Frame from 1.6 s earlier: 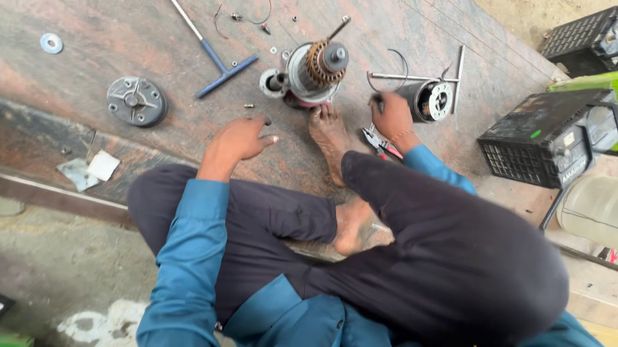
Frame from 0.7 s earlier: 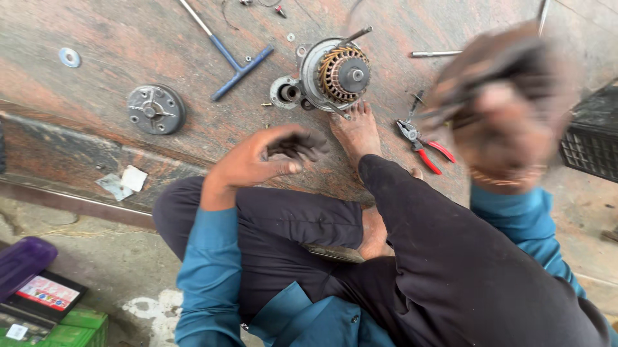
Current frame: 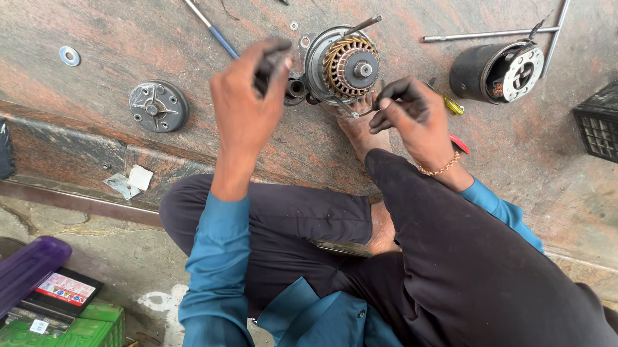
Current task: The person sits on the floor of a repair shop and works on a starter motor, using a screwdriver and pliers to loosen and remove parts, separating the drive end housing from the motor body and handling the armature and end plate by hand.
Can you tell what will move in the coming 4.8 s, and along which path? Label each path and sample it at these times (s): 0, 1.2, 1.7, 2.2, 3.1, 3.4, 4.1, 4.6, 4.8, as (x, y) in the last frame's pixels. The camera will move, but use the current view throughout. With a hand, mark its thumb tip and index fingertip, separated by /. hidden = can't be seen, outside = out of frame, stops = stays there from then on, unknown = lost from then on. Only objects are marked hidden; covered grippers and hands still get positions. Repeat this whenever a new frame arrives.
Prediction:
starter motor armature and drive housing: (341, 67) (343, 69) (349, 78) (354, 80) (354, 84) (357, 86) (356, 92) stops
left hand: (292, 61)/(289, 42) (312, 57)/(312, 40) (326, 66)/(329, 40) (305, 102)/(292, 101) (341, 107)/(312, 75) (343, 109)/(314, 80) (340, 113)/(316, 82) stops
right hand: (386, 104)/(386, 101) (389, 19)/(394, 8) (371, 90)/(374, 54) (448, 84)/(448, 74) (391, 119)/(377, 112) (393, 121)/(377, 110) (400, 124)/(381, 117) (388, 132)/(374, 121) (403, 126)/(380, 119)

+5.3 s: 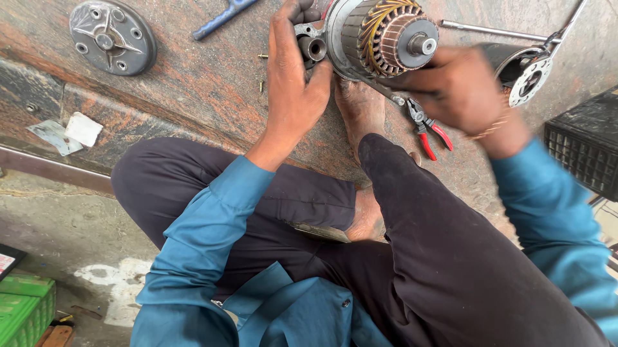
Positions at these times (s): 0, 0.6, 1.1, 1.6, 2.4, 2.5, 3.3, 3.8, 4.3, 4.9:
starter motor armature and drive housing: (372, 39) (366, 47) (367, 46) (373, 57) (367, 47) (372, 49) (377, 66) (378, 62) (379, 68) (379, 51)
yellow-handled screwdriver: hidden (361, 88) (364, 82) (374, 91) (362, 89) (367, 92) (384, 99) (379, 98) (377, 98) (376, 91)
left hand: (323, 60)/(303, 10) (326, 85)/(306, 30) (327, 100)/(307, 43) (319, 93)/(316, 57) (317, 102)/(312, 53) (325, 110)/(317, 61) (337, 78)/(333, 69) (338, 76)/(336, 72) (341, 80)/(339, 78) (337, 71)/(338, 69)
right hand: (412, 90)/(394, 79) (374, 112)/(371, 103) (376, 103)/(387, 93) (390, 103)/(395, 92) (360, 103)/(373, 101) (368, 107)/(374, 103) (388, 113)/(392, 106) (384, 112)/(386, 108) (382, 114)/(381, 106) (387, 112)/(384, 102)

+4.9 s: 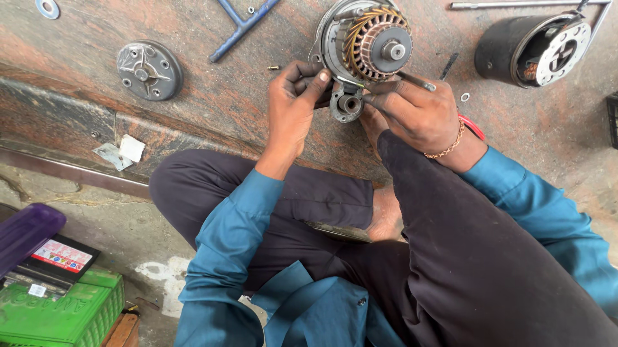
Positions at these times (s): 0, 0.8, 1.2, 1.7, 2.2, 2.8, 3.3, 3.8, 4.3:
starter motor armature and drive housing: (361, 48) (349, 39) (348, 36) (345, 28) (348, 32) (337, 39) (330, 52) (339, 53) (342, 52)
yellow-handled screwdriver: (361, 88) (354, 81) (426, 29) (436, 89) (436, 71) (421, 51) (408, 83) (395, 66) hidden
left hand: (324, 73)/(327, 72) (316, 65)/(316, 64) (313, 60)/(300, 27) (306, 26)/outside (313, 27)/outside (306, 56)/(290, 21) (279, 40)/(288, 36) (292, 28)/(307, 6) (297, 32)/(316, 4)
right hand: (378, 107)/(369, 97) (373, 102)/(364, 90) (449, 51)/(457, 53) (426, 94)/(434, 70) (424, 83)/(437, 53) (419, 70)/(423, 48) (396, 86)/(402, 60) (393, 89)/(397, 52) (395, 89)/(399, 57)

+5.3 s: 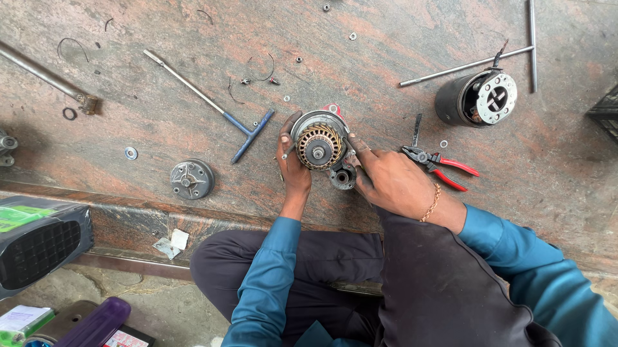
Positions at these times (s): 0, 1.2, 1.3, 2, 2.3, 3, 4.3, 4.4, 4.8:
starter motor armature and drive housing: (320, 144) (324, 146) (324, 145) (326, 142) (331, 140) (331, 135) (324, 140) stops
left hand: (284, 140)/(298, 115) (291, 139)/(302, 120) (291, 138)/(303, 119) (294, 125)/(309, 111) (301, 162)/(273, 120) (355, 151)/(280, 106) (292, 123)/(304, 113) (293, 125)/(305, 108) (291, 131)/(313, 106)
right hand: (360, 177)/(358, 137) (360, 154)/(344, 121) (361, 150)/(343, 120) (368, 138)/(344, 115) (377, 135)/(353, 115) (367, 148)/(355, 121) (367, 158)/(359, 131) (367, 159)/(358, 130) (359, 158)/(354, 129)

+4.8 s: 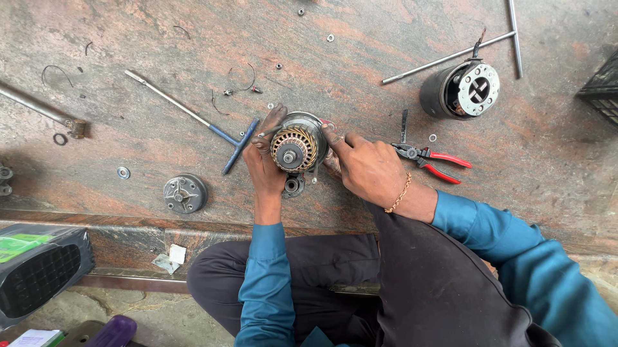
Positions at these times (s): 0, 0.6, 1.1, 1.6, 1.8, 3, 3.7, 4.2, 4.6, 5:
starter motor armature and drive housing: (297, 146) (295, 145) (293, 144) (293, 147) (293, 146) (292, 153) (284, 143) (283, 152) stops
left hand: (259, 142)/(285, 113) (271, 122)/(284, 110) (270, 121)/(282, 109) (285, 114)/(297, 106) (290, 117)/(299, 108) (238, 138)/(255, 130) (255, 141)/(255, 139) (261, 131)/(261, 125) (264, 135)/(262, 124) (232, 134)/(271, 118)
right hand: (337, 161)/(329, 132) (332, 159)/(320, 121) (332, 160)/(316, 119) (337, 145)/(315, 119) (339, 149)/(318, 121) (332, 169)/(313, 127) (323, 125)/(312, 110) (332, 137)/(313, 124) (330, 143)/(315, 126) (320, 158)/(323, 135)

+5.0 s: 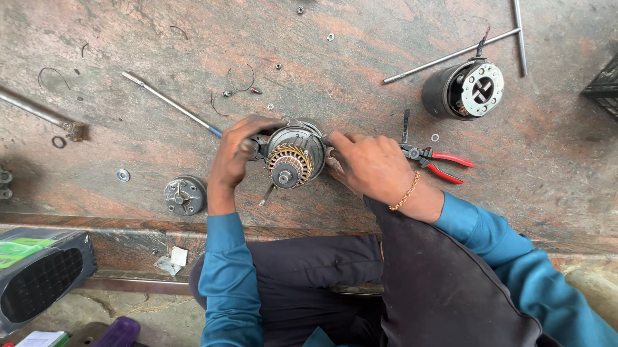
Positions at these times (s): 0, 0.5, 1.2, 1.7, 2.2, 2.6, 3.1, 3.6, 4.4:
starter motor armature and drive housing: (293, 157) (293, 157) (293, 159) (294, 159) (294, 159) (293, 159) (288, 168) stops
yellow-handled screwdriver: hidden hidden hidden hidden hidden (362, 101) (365, 128) (347, 166) hidden
left hand: (244, 144)/(281, 125) (265, 144)/(285, 129) (273, 140)/(280, 123) (274, 140)/(281, 123) (270, 135)/(276, 123) (272, 130)/(278, 122) (237, 103)/(296, 116) (246, 136)/(250, 122) (275, 190)/(267, 152)
right hand: (330, 164)/(333, 141) (334, 167)/(327, 140) (332, 160)/(321, 134) (329, 130)/(307, 121) (319, 127)/(295, 122) (351, 115)/(339, 99) (356, 139)/(349, 122) (344, 171)/(336, 158) (327, 170)/(325, 161)

